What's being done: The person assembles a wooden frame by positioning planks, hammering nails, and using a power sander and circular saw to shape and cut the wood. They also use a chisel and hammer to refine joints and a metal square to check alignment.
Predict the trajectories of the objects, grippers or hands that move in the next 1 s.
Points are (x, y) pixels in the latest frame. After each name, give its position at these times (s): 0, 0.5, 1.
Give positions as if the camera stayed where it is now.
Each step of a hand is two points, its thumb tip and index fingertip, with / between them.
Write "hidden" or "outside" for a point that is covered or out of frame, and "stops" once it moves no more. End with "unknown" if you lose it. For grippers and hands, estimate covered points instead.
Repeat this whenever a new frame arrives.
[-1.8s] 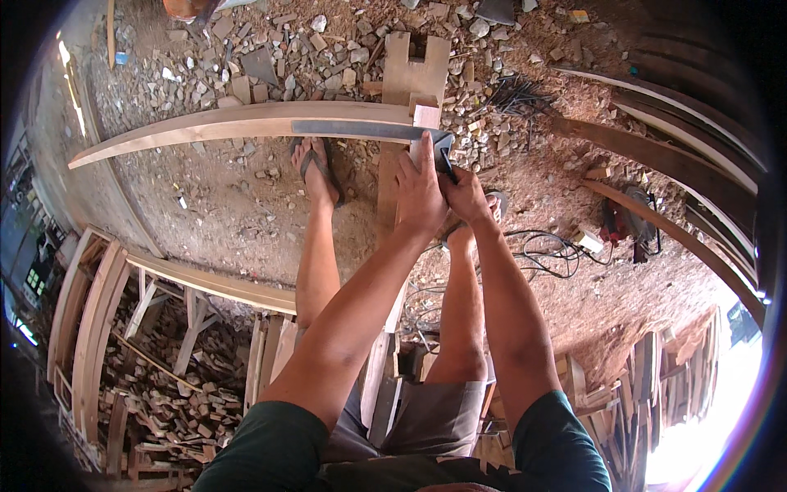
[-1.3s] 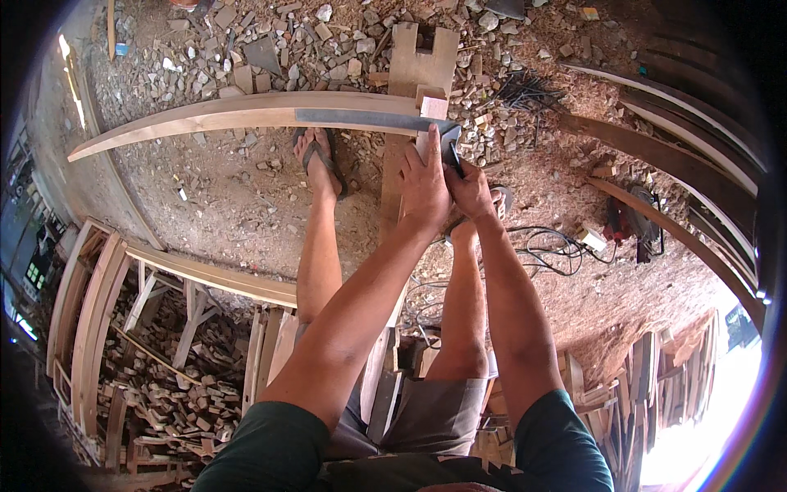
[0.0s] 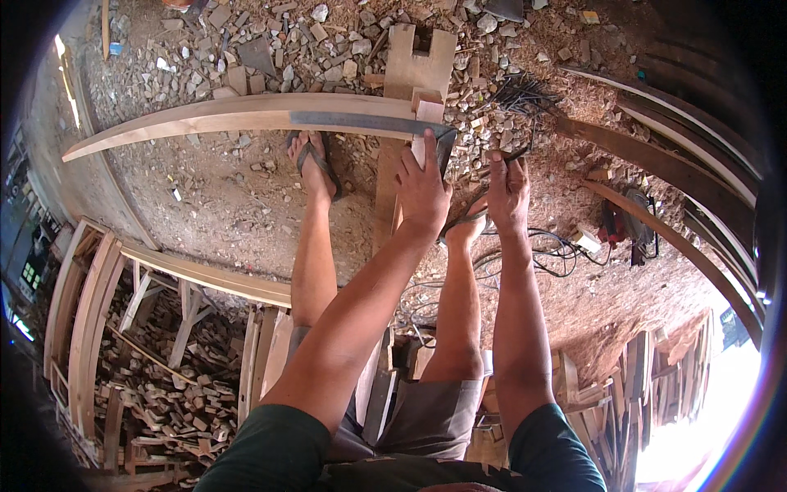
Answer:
black marking pen: (512, 157) (503, 154) (452, 129)
right hand: (497, 156)/(492, 154) (490, 149)/(487, 144) (442, 130)/(441, 121)

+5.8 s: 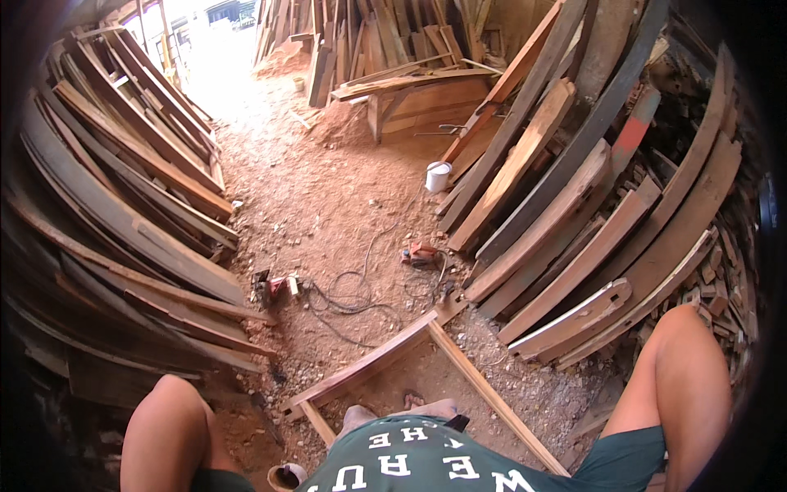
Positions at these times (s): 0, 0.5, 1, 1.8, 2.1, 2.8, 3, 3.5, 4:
metal try square: hidden (165, 180) (400, 311) (431, 329) (439, 329) (438, 326) (437, 326) (431, 319) (406, 300)
black marking pen: hidden (680, 369) (484, 401) (473, 391) (474, 367) (465, 326) (459, 326) (441, 314) (485, 363)

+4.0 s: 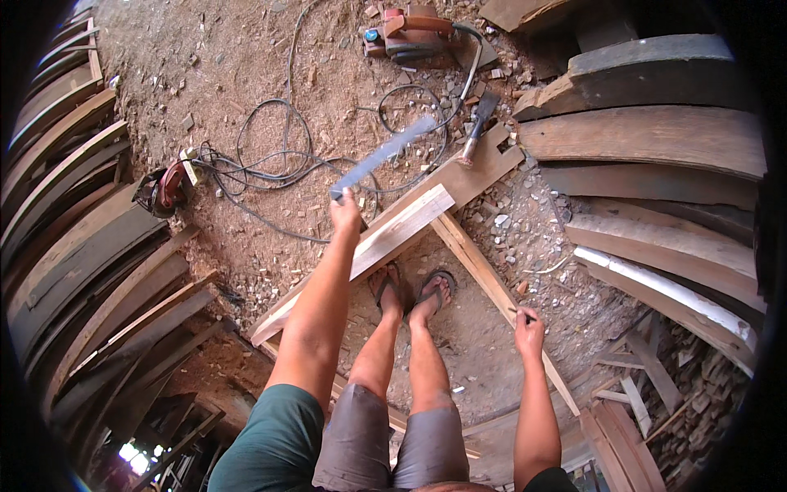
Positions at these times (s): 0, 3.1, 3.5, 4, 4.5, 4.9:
red and grey circular saw: (162, 189) (162, 189) (166, 188) (145, 209) (176, 335) (206, 413)
left hand: (347, 184)/(345, 193) (325, 398)/(355, 401) (306, 365)/(326, 386) (306, 372)/(328, 390) (338, 368)/(356, 378) (317, 379)/(320, 382)
right hand: (519, 313)/(518, 311) (162, 274)/(166, 267) (199, 176)/(196, 179) (162, 193)/(165, 201) (212, 319)/(211, 306) (239, 399)/(236, 386)

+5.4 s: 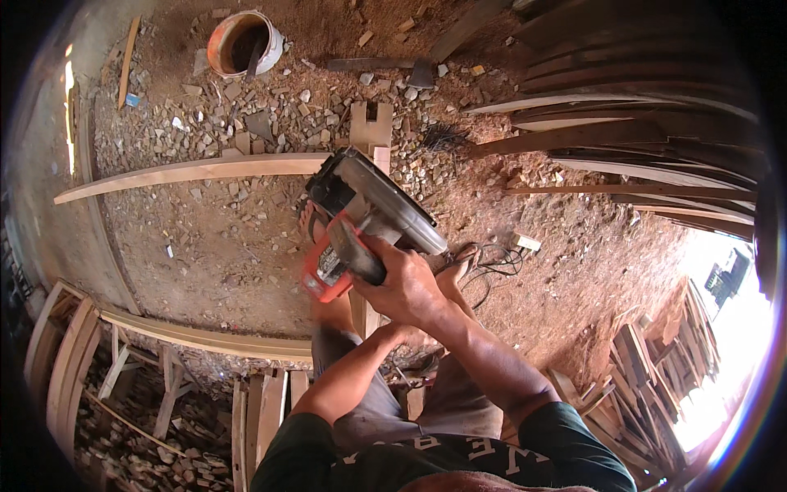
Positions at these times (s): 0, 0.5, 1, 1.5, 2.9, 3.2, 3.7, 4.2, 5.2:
red and grey circular saw: (366, 221) (355, 207) (374, 196) (381, 186) (385, 183) (384, 183) (384, 183) (384, 185) (527, 300)
left hand: (430, 297)/(425, 268) (428, 281)/(422, 257) (438, 353)/(441, 350) (429, 352)/(431, 349) (434, 345)/(435, 339) (434, 346)/(436, 340) (433, 346)/(435, 339) (435, 346)/(436, 341) (336, 302)/(330, 295)
right hand: (361, 278)/(362, 238) (335, 269)/(335, 236) (352, 249)/(360, 227) (371, 230)/(372, 215) (376, 238)/(380, 214) (375, 238)/(379, 213) (375, 237)/(379, 215) (381, 235)/(379, 214) (519, 344)/(528, 338)

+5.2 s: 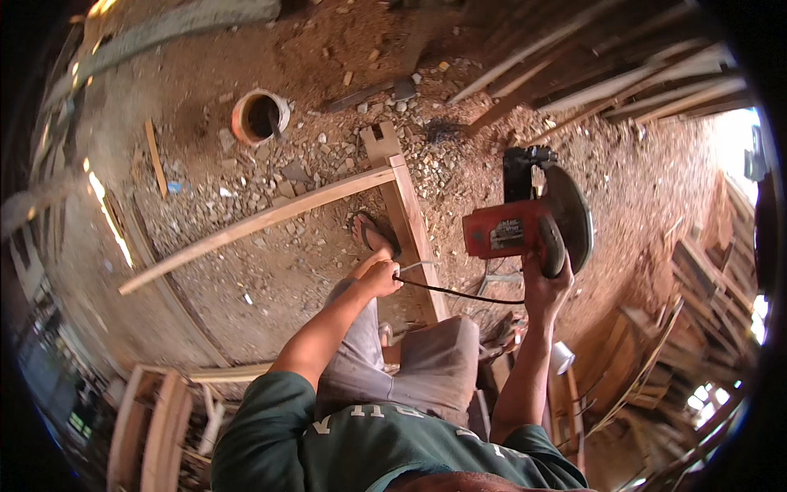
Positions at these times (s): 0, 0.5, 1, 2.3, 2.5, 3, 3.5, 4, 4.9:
red and grey circular saw: (531, 221) (506, 394) (440, 420) (444, 345) (444, 343) (447, 344) (447, 344) stops
left hand: (401, 283)/(395, 279) (441, 276)/(439, 277) (477, 325)/(476, 321) (477, 325)/(476, 316) (478, 326)/(477, 316) stops
right hand: (534, 253)/(541, 247) (494, 408)/(500, 406) (432, 423)/(434, 422) (450, 339)/(448, 340) stops

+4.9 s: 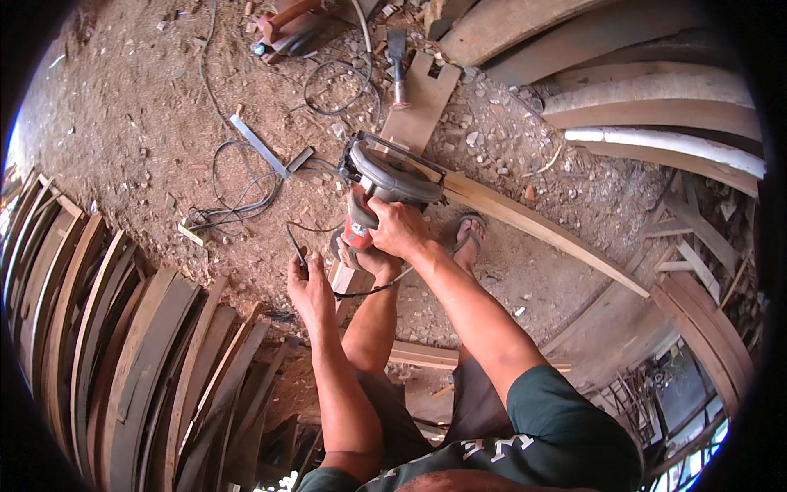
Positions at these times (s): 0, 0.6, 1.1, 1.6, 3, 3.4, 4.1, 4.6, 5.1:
black marking pen: (303, 266) (290, 279) (275, 260) (280, 278) hidden (255, 349) hidden hidden hidden
red and grey circular saw: (386, 182) (378, 198) (142, 192) (137, 128) (201, 39) stops
left hand: (313, 254)/(306, 250) (292, 266)/(283, 257) (270, 254)/(272, 251) (276, 283)/(286, 267) (260, 251)/(265, 245) (250, 346)/(248, 343) (419, 392)/(422, 386) (436, 385)/(439, 376) (380, 363)/(377, 360)
right hand: (372, 227)/(375, 211) (389, 243)/(381, 215) (194, 207)/(171, 194) (164, 123)/(157, 124) (308, 128)/(303, 117) (258, 118)/(272, 108) (394, 171)/(423, 157) (388, 319)/(396, 307) (567, 324)/(580, 315)

